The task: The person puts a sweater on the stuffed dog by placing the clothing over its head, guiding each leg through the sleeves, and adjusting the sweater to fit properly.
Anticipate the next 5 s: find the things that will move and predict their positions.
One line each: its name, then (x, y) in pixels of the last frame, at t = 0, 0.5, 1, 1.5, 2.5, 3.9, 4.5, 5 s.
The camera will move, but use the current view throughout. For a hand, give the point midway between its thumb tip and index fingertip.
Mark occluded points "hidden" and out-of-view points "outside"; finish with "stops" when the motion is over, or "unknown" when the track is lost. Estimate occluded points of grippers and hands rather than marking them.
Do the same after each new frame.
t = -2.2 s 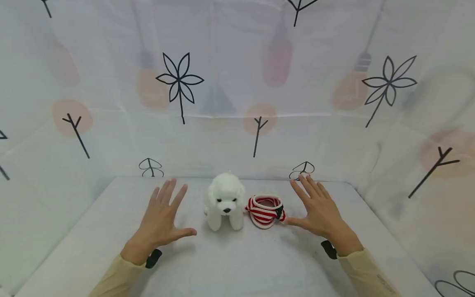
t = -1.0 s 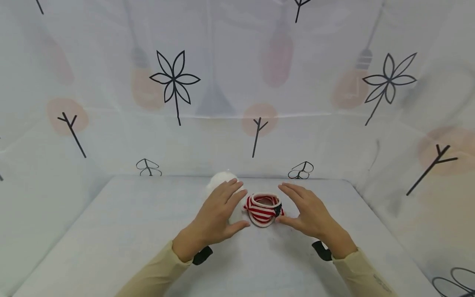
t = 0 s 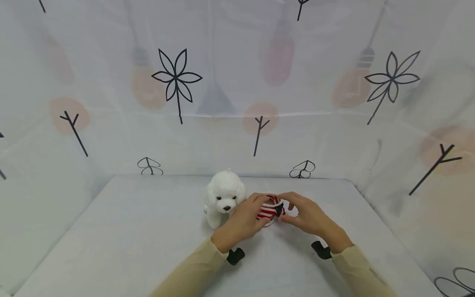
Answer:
white stuffed dog: (225, 200) (225, 200) (225, 200) (225, 200) (225, 200) (225, 200) (225, 200) (229, 213)
red and white striped sweater: (269, 210) (270, 210) (271, 212) (276, 218) (260, 222) (229, 185) (231, 187) (233, 188)
left hand: (278, 210) (274, 205) (274, 211) (277, 217) (257, 219) (229, 185) (229, 194) (234, 196)
right hand: (286, 209) (283, 208) (283, 214) (290, 216) (284, 215) (242, 187) (242, 194) (240, 189)

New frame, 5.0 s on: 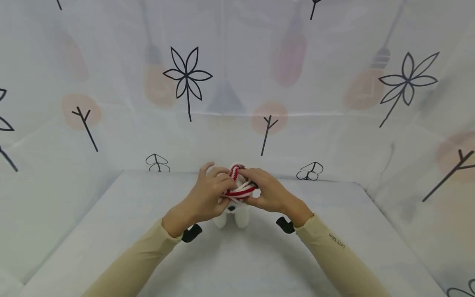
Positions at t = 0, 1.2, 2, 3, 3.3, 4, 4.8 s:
white stuffed dog: (232, 207) (239, 200) (249, 201) stops
red and white striped sweater: (239, 186) (239, 192) (246, 195) (246, 202) (246, 206) (246, 214) (248, 217)
left hand: (240, 194) (235, 197) (243, 200) (246, 206) (245, 207) (248, 211) (252, 217)
right hand: (246, 187) (254, 196) (262, 198) (260, 205) (259, 208) (258, 211) (258, 216)

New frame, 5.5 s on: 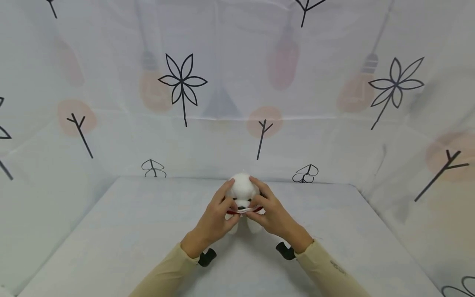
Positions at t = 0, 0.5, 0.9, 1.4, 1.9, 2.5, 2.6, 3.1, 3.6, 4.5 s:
white stuffed dog: (243, 202) (240, 205) (241, 207) (242, 208) (240, 207) (239, 200) (238, 200) (238, 197) (238, 195) (237, 190)
red and white striped sweater: (244, 212) (241, 213) (244, 220) (246, 223) (242, 217) (238, 204) (236, 204) (233, 198) (234, 197) (237, 199)
left hand: (242, 213) (241, 205) (246, 210) (247, 210) (241, 200) (239, 195) (238, 195) (233, 198) (238, 197) (243, 206)
right hand: (256, 214) (256, 206) (257, 207) (257, 208) (256, 200) (251, 203) (248, 208) stops

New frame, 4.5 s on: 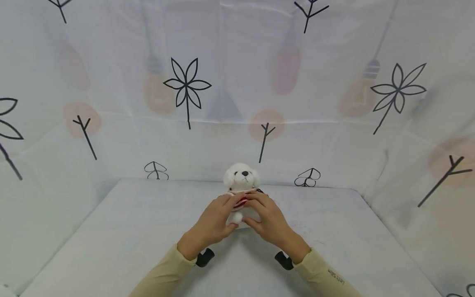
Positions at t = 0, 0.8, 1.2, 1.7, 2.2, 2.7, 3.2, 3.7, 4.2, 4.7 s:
white stuffed dog: (240, 193) (245, 223) (247, 224) (248, 233) (248, 233) (247, 231) (247, 227) (247, 232) stops
red and white striped sweater: (240, 202) (243, 207) (240, 210) (245, 213) (245, 214) (244, 214) (243, 215) (250, 219) stops
right hand: (249, 213) (251, 209) (252, 217) (252, 216) (252, 220) (254, 216) (253, 219) (255, 208) (254, 212) (260, 205)

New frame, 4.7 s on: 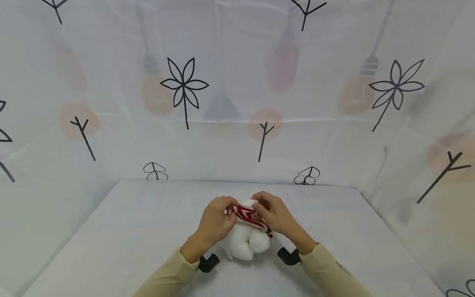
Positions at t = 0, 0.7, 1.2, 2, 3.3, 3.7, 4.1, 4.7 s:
white stuffed dog: (247, 232) (248, 233) (248, 230) (241, 221) (248, 222) stops
red and white striped sweater: (249, 218) (250, 226) (250, 223) (243, 212) (239, 215) stops
left hand: (241, 212) (250, 214) (246, 212) (239, 201) (246, 209) stops
right hand: (259, 204) (252, 212) (255, 205) (253, 217) (258, 203) stops

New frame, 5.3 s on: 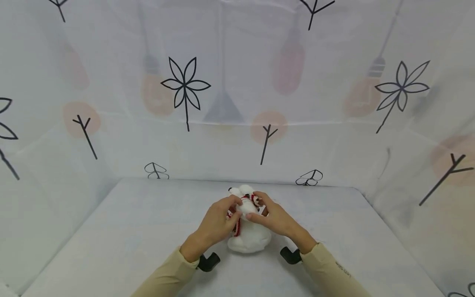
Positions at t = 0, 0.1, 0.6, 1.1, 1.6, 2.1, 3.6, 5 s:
white stuffed dog: (247, 221) (247, 222) (248, 227) (250, 231) (247, 239) (253, 238) (251, 235) (246, 226)
red and white striped sweater: (239, 217) (239, 217) (239, 224) (255, 213) (246, 229) (247, 223) (249, 232) (245, 218)
left hand: (248, 211) (248, 211) (249, 218) (252, 222) (256, 224) (253, 215) (262, 225) (250, 219)
right hand: (257, 205) (257, 205) (257, 209) (257, 212) (258, 215) (259, 214) (265, 218) (257, 215)

